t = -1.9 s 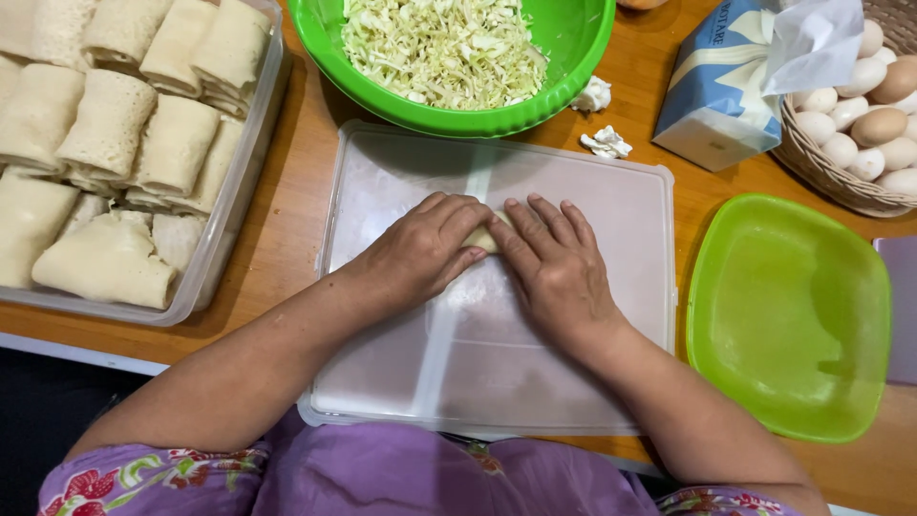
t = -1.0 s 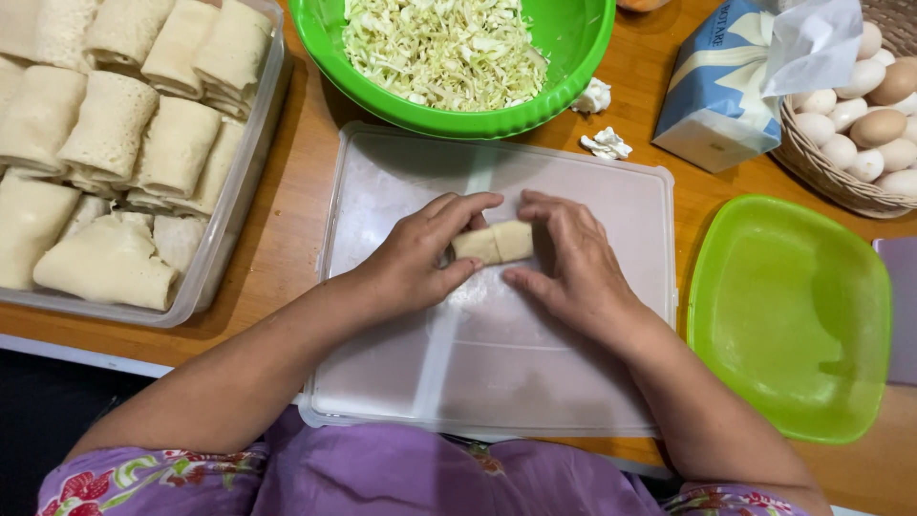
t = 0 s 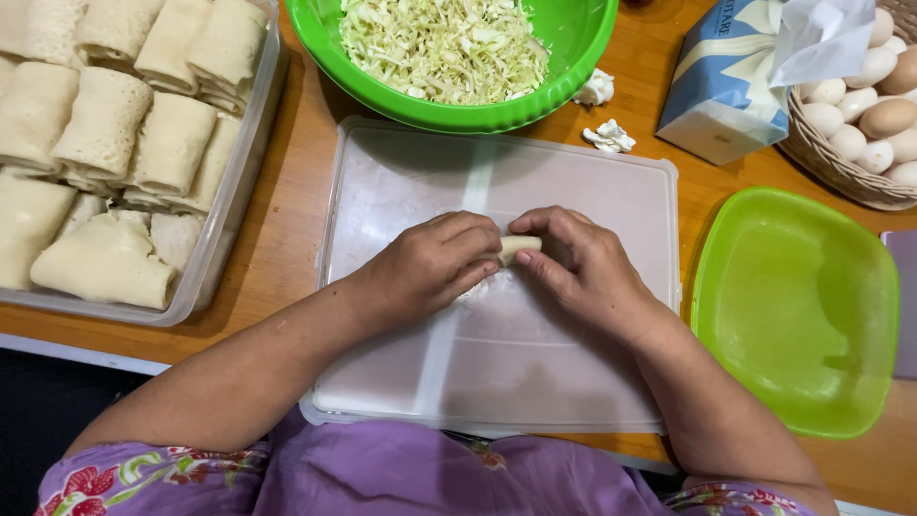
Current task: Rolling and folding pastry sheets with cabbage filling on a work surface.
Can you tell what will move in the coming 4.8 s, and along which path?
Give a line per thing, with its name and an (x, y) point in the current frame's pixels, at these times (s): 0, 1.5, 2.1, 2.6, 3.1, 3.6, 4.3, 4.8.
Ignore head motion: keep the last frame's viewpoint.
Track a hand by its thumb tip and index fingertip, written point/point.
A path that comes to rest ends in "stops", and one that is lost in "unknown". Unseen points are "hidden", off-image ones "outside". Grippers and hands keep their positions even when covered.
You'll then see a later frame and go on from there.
rolled pale pastry parcel: (509, 249) (518, 225) (519, 223) (516, 224) (496, 212) (518, 217) (522, 231) (525, 236)
left hand: (495, 272)/(494, 254) (504, 229)/(515, 213) (506, 210)/(517, 210) (506, 227)/(511, 210) (493, 218)/(488, 184) (488, 218)/(499, 177) (498, 229)/(515, 206) (510, 241)/(526, 216)
right hand: (520, 253)/(522, 226) (577, 201)/(529, 218) (547, 216)/(526, 219) (533, 230)/(525, 201) (506, 250)/(505, 210) (543, 232)/(545, 181) (527, 227)/(530, 198) (536, 218)/(536, 198)

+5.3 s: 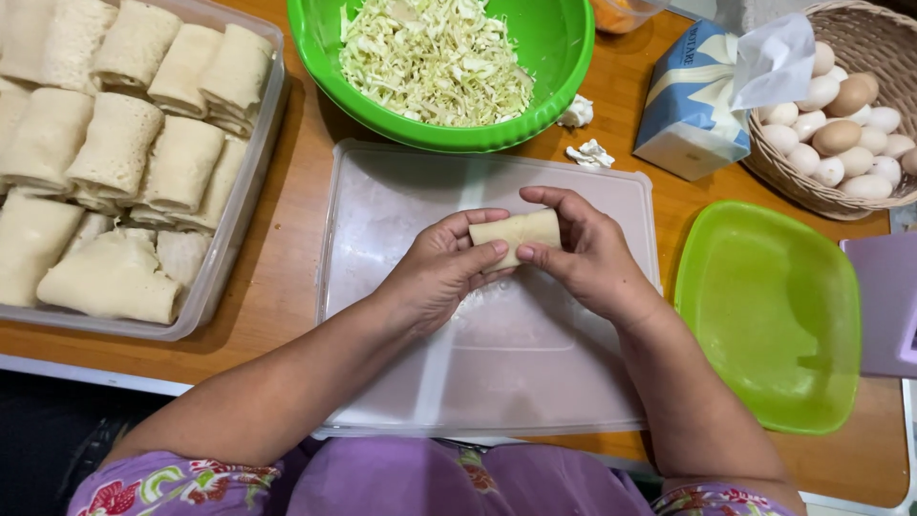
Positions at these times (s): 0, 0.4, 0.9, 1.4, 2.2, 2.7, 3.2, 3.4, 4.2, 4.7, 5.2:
rolled pale pastry parcel: (514, 238) (512, 239) (513, 235) (482, 226) (470, 261) (278, 367) outside outside outside outside hidden
left hand: (499, 243)/(507, 219) (496, 240)/(503, 217) (493, 227)/(483, 190) (471, 210)/(493, 211) (482, 221)/(497, 210) (326, 304)/(343, 272) outside outside outside outside (17, 189)/(2, 176)
right hand: (523, 253)/(525, 195) (524, 257)/(524, 191) (540, 221)/(536, 206) (519, 228)/(517, 203) (531, 269)/(528, 240) (531, 278)/(533, 251) stops

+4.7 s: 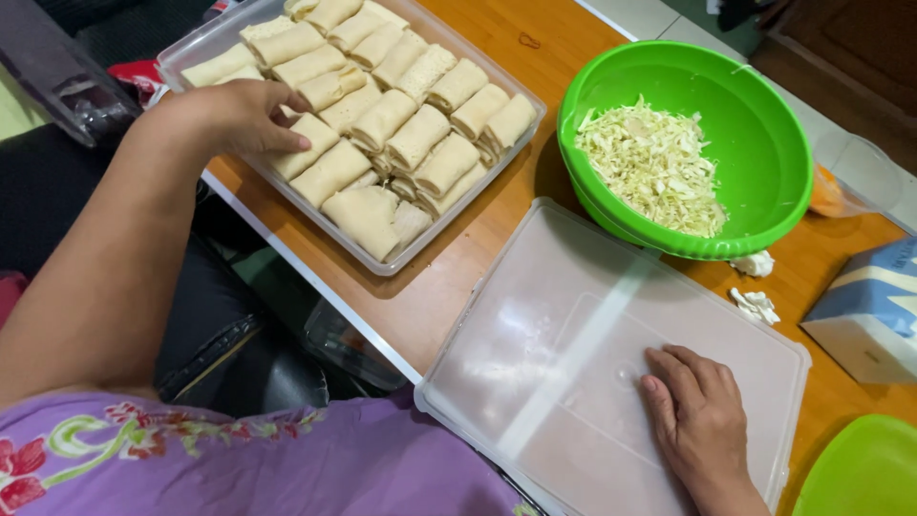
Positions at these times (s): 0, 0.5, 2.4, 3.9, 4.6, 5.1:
left hand: (305, 146)/(301, 113) (332, 151)/(326, 142) unknown
right hand: (645, 377)/(654, 353) (643, 378)/(652, 354) (645, 386)/(653, 364) (656, 408)/(654, 397) (682, 415)/(672, 408) (692, 373)/(686, 355)

